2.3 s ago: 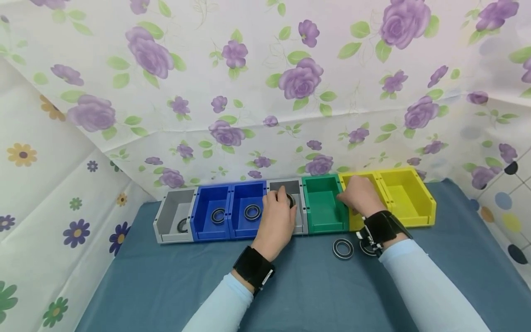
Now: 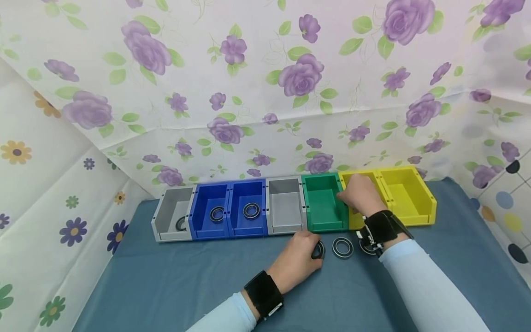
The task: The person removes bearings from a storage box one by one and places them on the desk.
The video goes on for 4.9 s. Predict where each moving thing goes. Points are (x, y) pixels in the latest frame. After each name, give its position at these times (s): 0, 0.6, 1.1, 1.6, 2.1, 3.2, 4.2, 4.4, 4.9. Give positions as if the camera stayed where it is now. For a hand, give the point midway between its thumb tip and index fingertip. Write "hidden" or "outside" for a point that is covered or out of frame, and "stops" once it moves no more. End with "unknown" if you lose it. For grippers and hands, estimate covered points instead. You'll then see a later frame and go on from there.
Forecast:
left hand: (317, 247) (317, 249) (315, 247) (307, 221) (270, 193) (253, 198) (258, 207) stops

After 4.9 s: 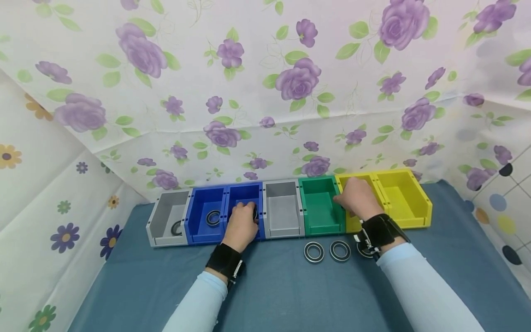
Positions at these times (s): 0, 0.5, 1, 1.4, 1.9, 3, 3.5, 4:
black and silver ring bearing: (254, 213) (246, 199) (253, 197) (261, 205) (271, 218) (285, 244) (288, 249) (289, 253)
left hand: (254, 211) (247, 195) (254, 193) (264, 200) (274, 214) (287, 239) (290, 245) (291, 250)

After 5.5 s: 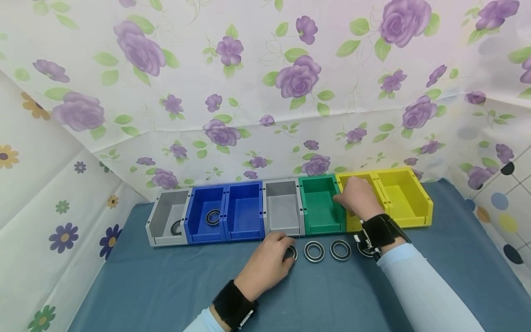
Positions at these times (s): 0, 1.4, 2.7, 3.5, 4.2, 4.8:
black and silver ring bearing: (213, 218) hidden (216, 218) (215, 217) (215, 216) (208, 207)
left hand: (290, 248) (212, 197) (218, 212) (219, 212) (215, 212) (209, 202)

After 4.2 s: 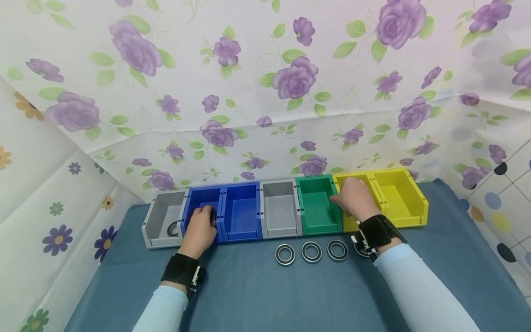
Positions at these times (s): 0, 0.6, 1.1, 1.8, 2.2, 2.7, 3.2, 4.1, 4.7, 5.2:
black and silver ring bearing: (212, 217) (205, 208) (211, 208) (224, 211) (230, 215) (239, 226) (247, 237) (257, 254) (259, 257) (260, 259)
left hand: (212, 213) (206, 203) (212, 201) (228, 205) (234, 210) (245, 222) (252, 232) (261, 249) (263, 253) (263, 254)

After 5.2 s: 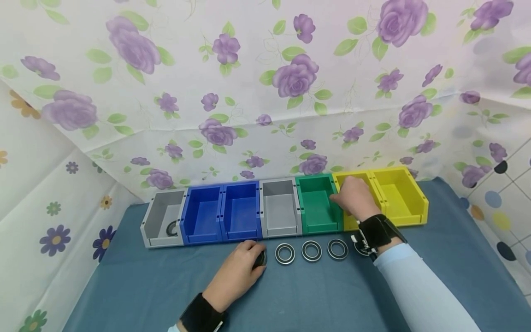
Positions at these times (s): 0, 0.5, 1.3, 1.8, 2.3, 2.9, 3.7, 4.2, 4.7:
left hand: (263, 254) (262, 252) (203, 207) (175, 206) (172, 213) (175, 217) stops

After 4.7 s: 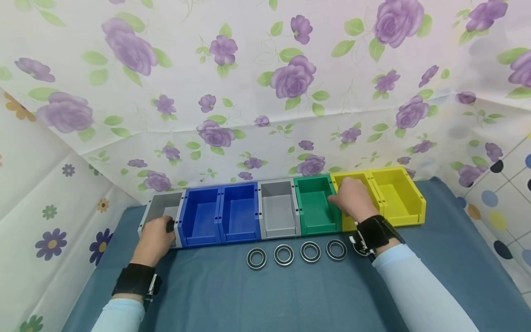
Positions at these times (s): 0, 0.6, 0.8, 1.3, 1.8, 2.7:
black and silver ring bearing: (169, 225) (165, 221) (161, 218) (177, 217) (197, 226) (222, 247)
left hand: (172, 223) (169, 214) (167, 212) (183, 213) (202, 222) (226, 243)

